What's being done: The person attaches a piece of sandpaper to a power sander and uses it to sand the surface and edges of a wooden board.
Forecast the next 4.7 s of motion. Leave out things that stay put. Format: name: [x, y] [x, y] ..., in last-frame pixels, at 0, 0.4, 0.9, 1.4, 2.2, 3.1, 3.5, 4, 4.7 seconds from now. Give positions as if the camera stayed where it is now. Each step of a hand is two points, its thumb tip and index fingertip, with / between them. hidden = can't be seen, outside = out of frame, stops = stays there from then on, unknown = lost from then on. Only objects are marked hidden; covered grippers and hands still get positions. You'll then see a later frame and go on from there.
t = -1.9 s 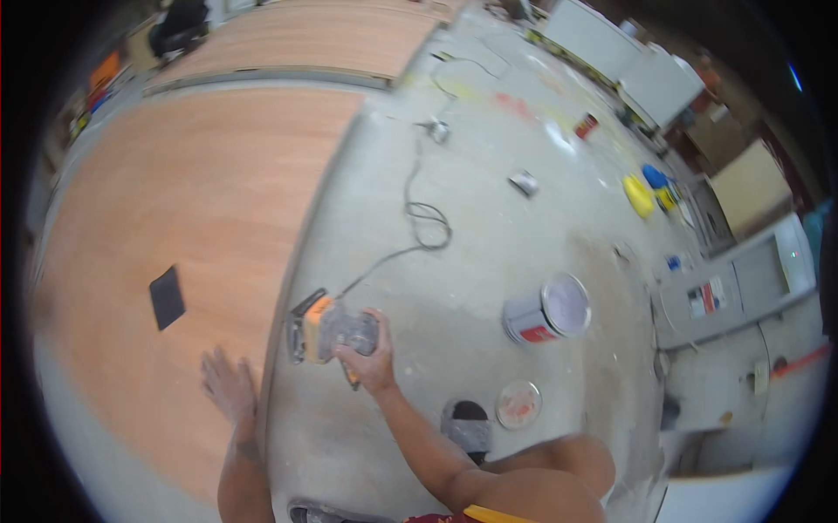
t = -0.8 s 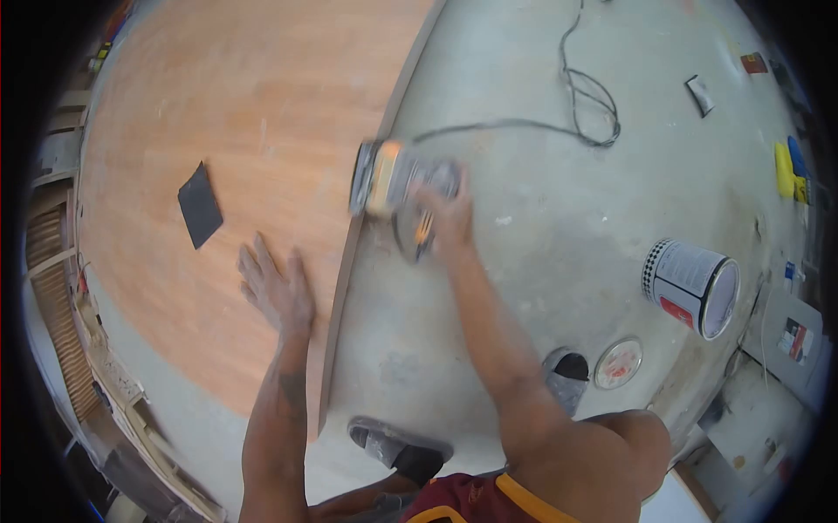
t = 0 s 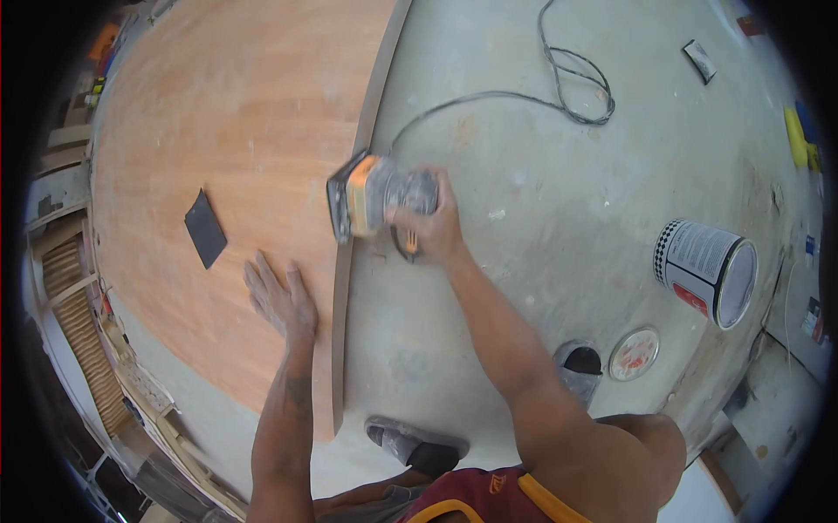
orange and grey corded power sander: [377, 195] [394, 125] [400, 204] outside [605, 112] [214, 40] [201, 46] outside [423, 74]
right hand: [388, 211]/[413, 170] [406, 128]/[430, 103] [413, 225]/[441, 172] outside [639, 129]/[584, 103] [262, 111]/[276, 106] [228, 67]/[268, 23] outside [435, 81]/[455, 63]

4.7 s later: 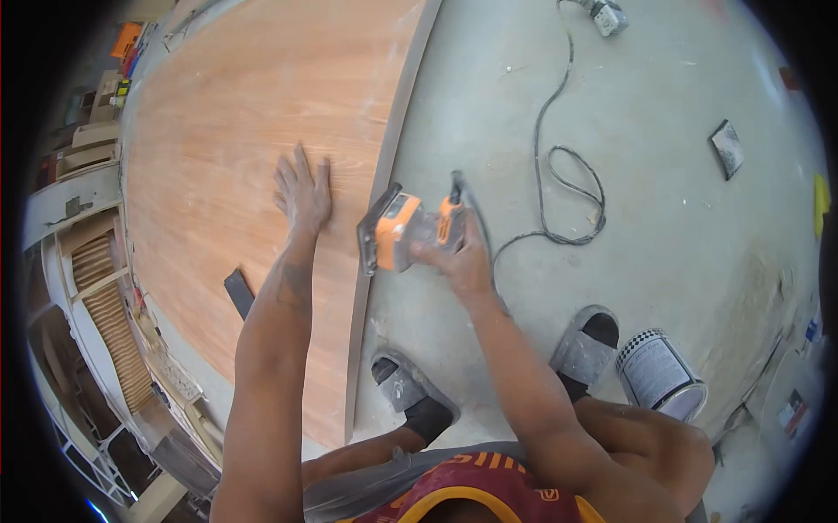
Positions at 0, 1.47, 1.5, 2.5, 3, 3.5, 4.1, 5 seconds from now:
orange and grey corded power sander: [410, 231] [402, 203] [401, 208] [416, 131] [414, 133] [408, 172] [411, 161] [439, 50]
right hand: [419, 244]/[442, 211] [407, 210]/[429, 184] [406, 218]/[428, 192] [425, 128]/[446, 111] [424, 133]/[447, 113] [418, 174]/[439, 154] [419, 163]/[442, 145] [466, 31]/[473, 28]

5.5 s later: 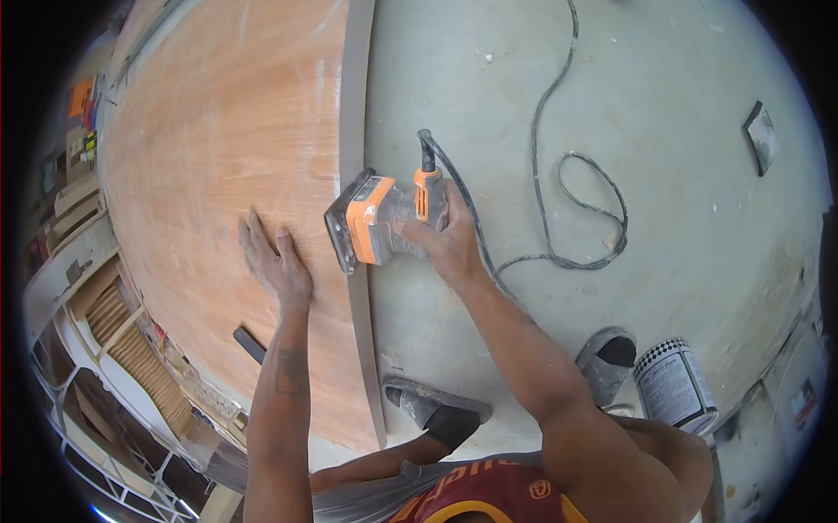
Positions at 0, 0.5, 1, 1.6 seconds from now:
orange and grey corded power sander: [382, 218] [369, 121] [377, 301] [381, 343]
right hand: [395, 220]/[415, 179] [403, 106]/[415, 85] [389, 312]/[406, 277] [393, 355]/[404, 324]

